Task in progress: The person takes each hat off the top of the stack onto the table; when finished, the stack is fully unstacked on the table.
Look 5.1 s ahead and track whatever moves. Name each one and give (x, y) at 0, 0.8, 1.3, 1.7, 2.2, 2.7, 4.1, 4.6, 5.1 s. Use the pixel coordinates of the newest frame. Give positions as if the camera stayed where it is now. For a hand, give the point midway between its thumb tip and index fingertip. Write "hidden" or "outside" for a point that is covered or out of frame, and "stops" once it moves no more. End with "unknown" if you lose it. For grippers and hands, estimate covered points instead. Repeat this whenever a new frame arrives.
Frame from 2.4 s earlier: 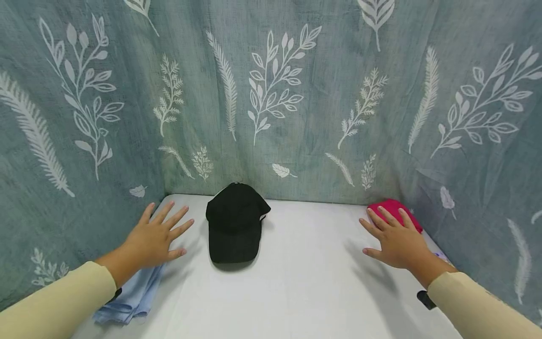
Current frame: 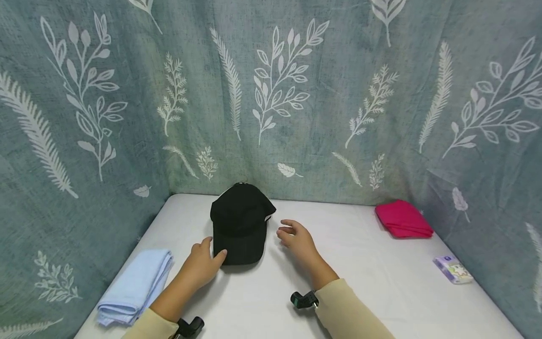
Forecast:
black baseball cap: (240, 223) (240, 224) (241, 223) (240, 225) (241, 230) (247, 231) (276, 230) (286, 227) (298, 229)
left hand: (224, 241) (222, 243) (224, 244) (224, 245) (226, 249) (231, 249) (259, 246) (270, 242) (282, 243)
right hand: (285, 225) (277, 215) (276, 216) (277, 217) (280, 217) (286, 218) (314, 219) (324, 218) (334, 221)

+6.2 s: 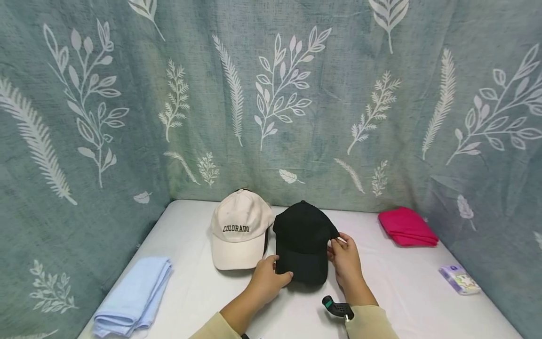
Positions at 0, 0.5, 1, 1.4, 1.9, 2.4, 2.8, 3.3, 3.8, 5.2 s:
left hand: (291, 261) (291, 262) (291, 263) (288, 259) (287, 260) (282, 263) (271, 261) (253, 255) (238, 253) (225, 251)
right hand: (339, 233) (336, 234) (338, 235) (335, 235) (334, 236) (336, 235) (329, 233) (311, 229) (294, 226) (273, 223)

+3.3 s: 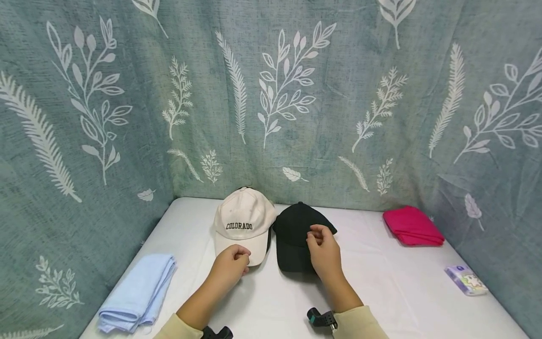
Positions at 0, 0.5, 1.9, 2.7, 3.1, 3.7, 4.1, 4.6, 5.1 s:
beige Colorado baseball cap: (242, 226) (242, 226) (242, 226) (242, 227) (243, 226) (240, 223) (245, 222) (257, 225) (265, 228)
left hand: (256, 253) (240, 252) (228, 249) (228, 248) (228, 248) (227, 244) (232, 243) (241, 246) (249, 250)
right hand: (315, 228) (297, 225) (275, 221) (276, 221) (276, 220) (275, 215) (281, 214) (292, 218) (300, 220)

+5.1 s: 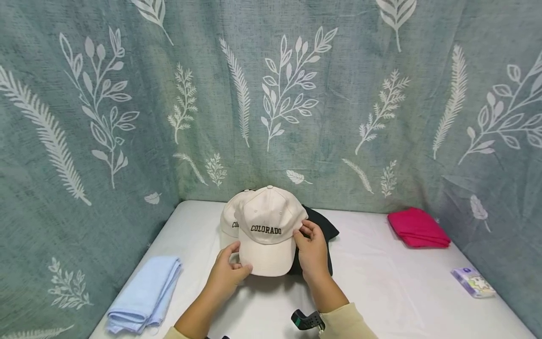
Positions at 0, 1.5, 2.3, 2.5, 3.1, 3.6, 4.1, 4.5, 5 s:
beige Colorado baseball cap: (268, 230) (305, 230) (323, 231) (328, 233) (347, 234) (361, 235) (371, 240) (374, 244) (371, 248)
left hand: (253, 252) (286, 251) (303, 250) (308, 251) (325, 250) (336, 249) (347, 255) (354, 264) (358, 274)
right hand: (304, 222) (340, 224) (359, 227) (364, 229) (382, 233) (394, 236) (403, 242) (407, 247) (404, 251)

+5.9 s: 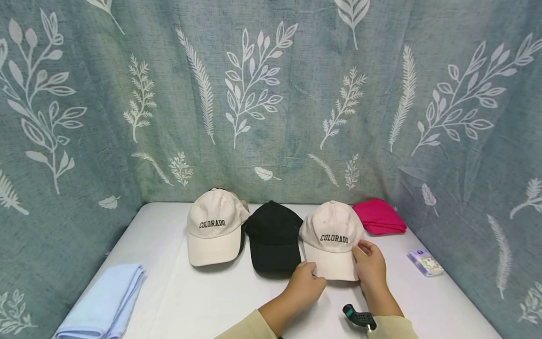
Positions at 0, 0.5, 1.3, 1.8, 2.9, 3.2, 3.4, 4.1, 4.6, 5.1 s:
left hand: (323, 268) (324, 264) (325, 269) (317, 268) (283, 269) (268, 262) (258, 257) (230, 248) (217, 248) (204, 251)
right hand: (360, 241) (356, 243) (358, 242) (358, 236) (321, 237) (310, 237) (303, 234) (280, 228) (272, 223) (264, 221)

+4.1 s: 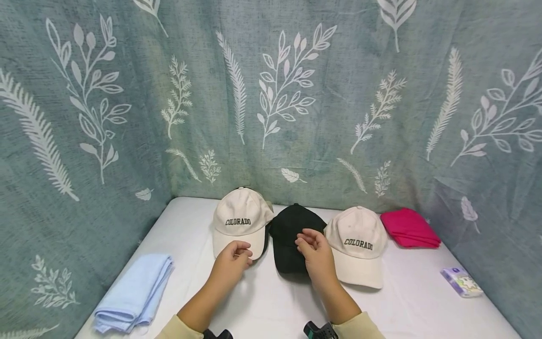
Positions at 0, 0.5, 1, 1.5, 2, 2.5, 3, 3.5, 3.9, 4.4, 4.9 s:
beige Colorado baseball cap: (240, 223) (240, 223) (240, 223) (240, 223) (240, 224) (240, 224) (240, 224) (239, 223) (243, 223) (248, 225) (258, 230)
left hand: (255, 247) (243, 246) (229, 248) (223, 247) (225, 245) (227, 244) (228, 244) (225, 241) (227, 239) (233, 240) (242, 246)
right hand: (306, 232) (298, 226) (290, 223) (279, 222) (271, 220) (268, 221) (268, 222) (269, 219) (274, 220) (280, 222) (294, 224)

